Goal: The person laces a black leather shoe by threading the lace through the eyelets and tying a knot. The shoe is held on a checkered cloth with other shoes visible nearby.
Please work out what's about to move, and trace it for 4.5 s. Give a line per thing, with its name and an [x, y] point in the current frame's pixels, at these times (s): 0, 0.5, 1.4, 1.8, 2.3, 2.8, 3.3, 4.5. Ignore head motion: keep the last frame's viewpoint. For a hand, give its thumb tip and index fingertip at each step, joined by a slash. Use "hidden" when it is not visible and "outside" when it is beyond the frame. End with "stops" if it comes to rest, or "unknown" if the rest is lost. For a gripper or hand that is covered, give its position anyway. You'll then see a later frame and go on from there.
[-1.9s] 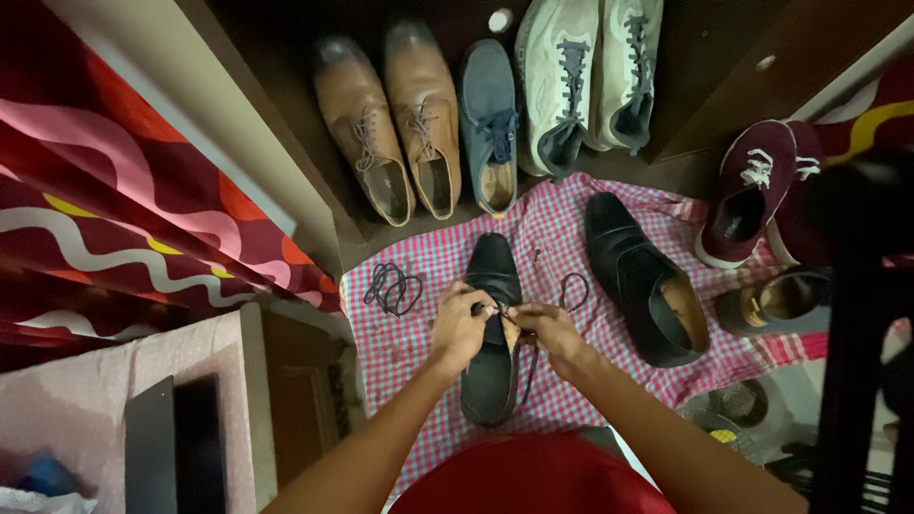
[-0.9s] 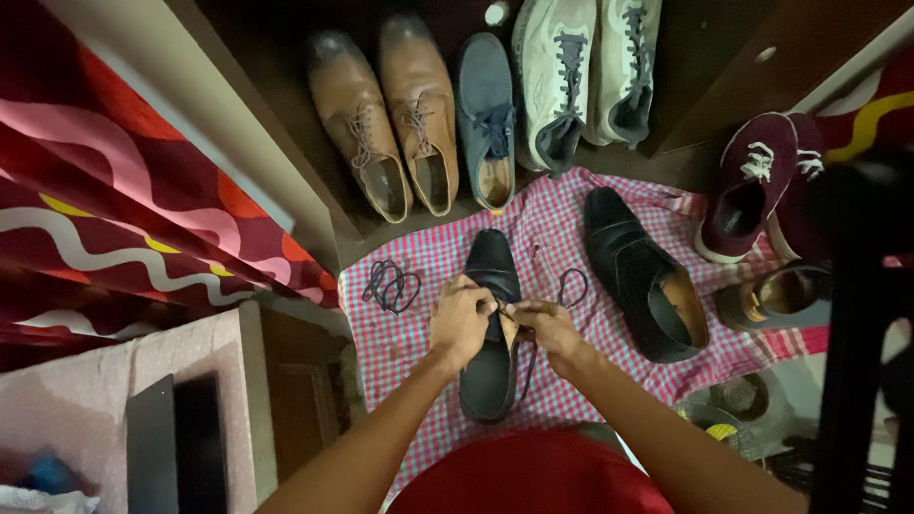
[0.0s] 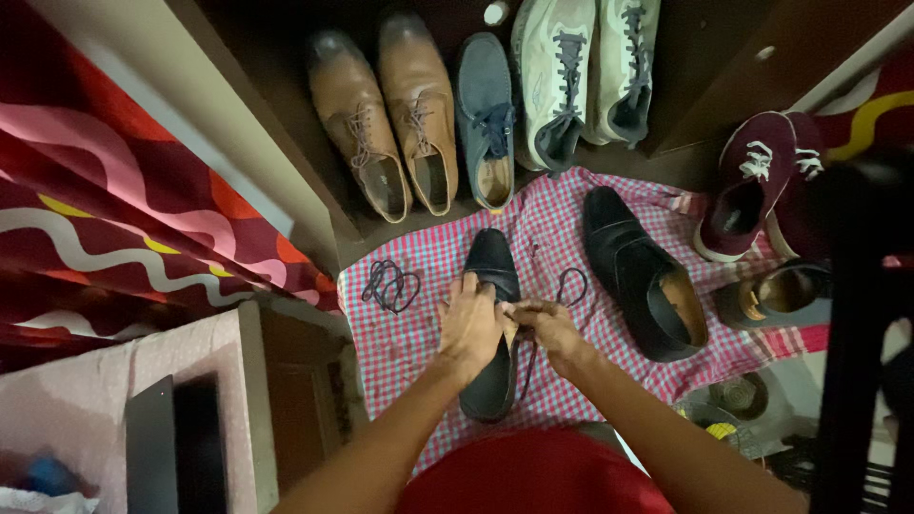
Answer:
left hand: [502, 305]/[488, 292] [496, 302]/[493, 303] [497, 303]/[491, 301] [498, 306]/[490, 300] [494, 303]/[489, 300] [496, 308]/[489, 308] stops

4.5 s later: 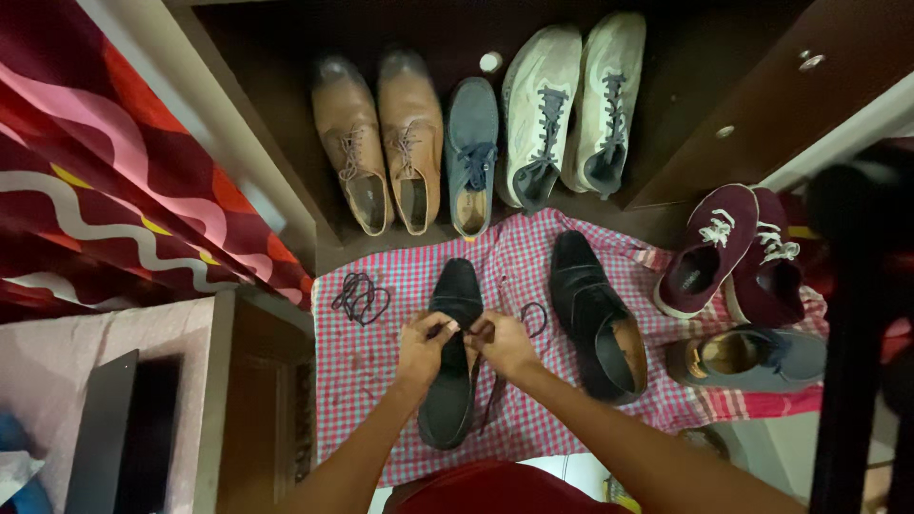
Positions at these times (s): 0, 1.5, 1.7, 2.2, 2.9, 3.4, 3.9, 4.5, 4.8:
black shoelace: [501, 346] [500, 335] [499, 337] [501, 337] [500, 339] [499, 337] [501, 338] [501, 332] [494, 324]
left hand: [455, 327]/[450, 325] [460, 320]/[454, 321] [457, 324]/[453, 324] [460, 330]/[453, 330] [459, 337]/[453, 342] [461, 341]/[452, 340] [466, 343]/[456, 338] [450, 326]/[446, 329] [430, 329]/[429, 331]
right hand: [465, 339]/[473, 332] [461, 328]/[467, 325] [462, 332]/[467, 328] [463, 336]/[467, 329] [463, 338]/[465, 332] [465, 337]/[469, 335] [470, 336]/[477, 333] [462, 337]/[477, 341] [445, 341]/[465, 342]

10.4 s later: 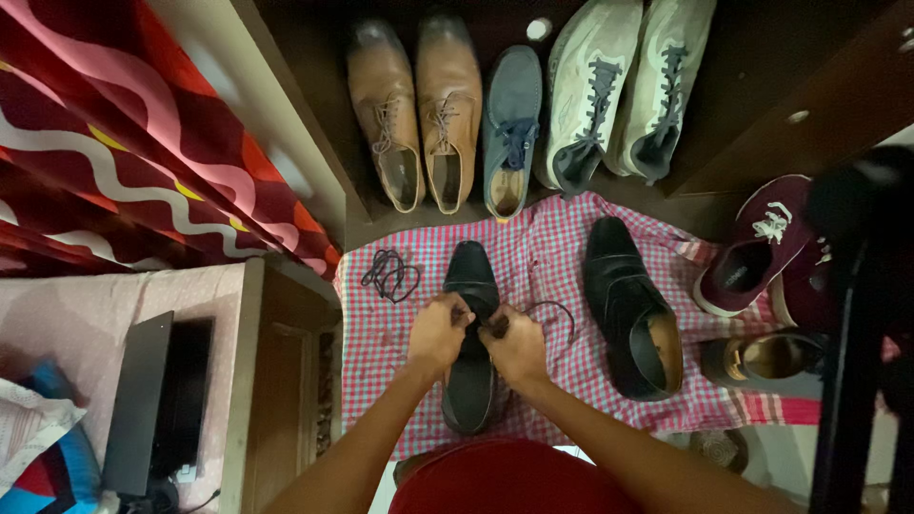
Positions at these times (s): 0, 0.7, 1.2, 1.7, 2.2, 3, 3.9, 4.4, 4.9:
black shoelace: [514, 314] [514, 314] [512, 313] [511, 312] [509, 312] [495, 315] [492, 315] [491, 318] [502, 316]

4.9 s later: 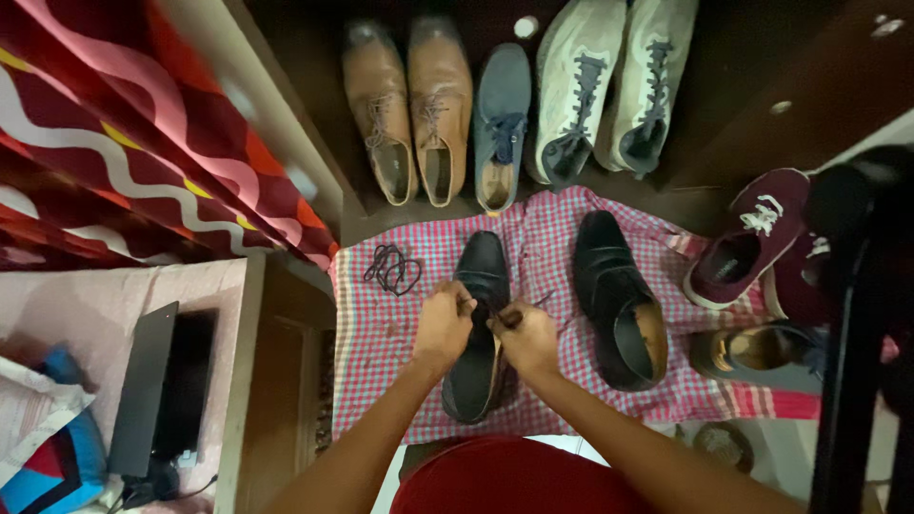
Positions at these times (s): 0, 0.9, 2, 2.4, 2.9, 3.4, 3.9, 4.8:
left hand: [470, 300]/[464, 301] [479, 300]/[476, 300] [471, 301]/[469, 299] [472, 297]/[467, 297] [479, 304]/[479, 299] [472, 301]/[471, 301] [481, 309]/[482, 293] [475, 303]/[475, 300]
right hand: [488, 322]/[498, 322] [494, 327]/[507, 328] [487, 323]/[492, 338] [497, 323]/[499, 330] stops

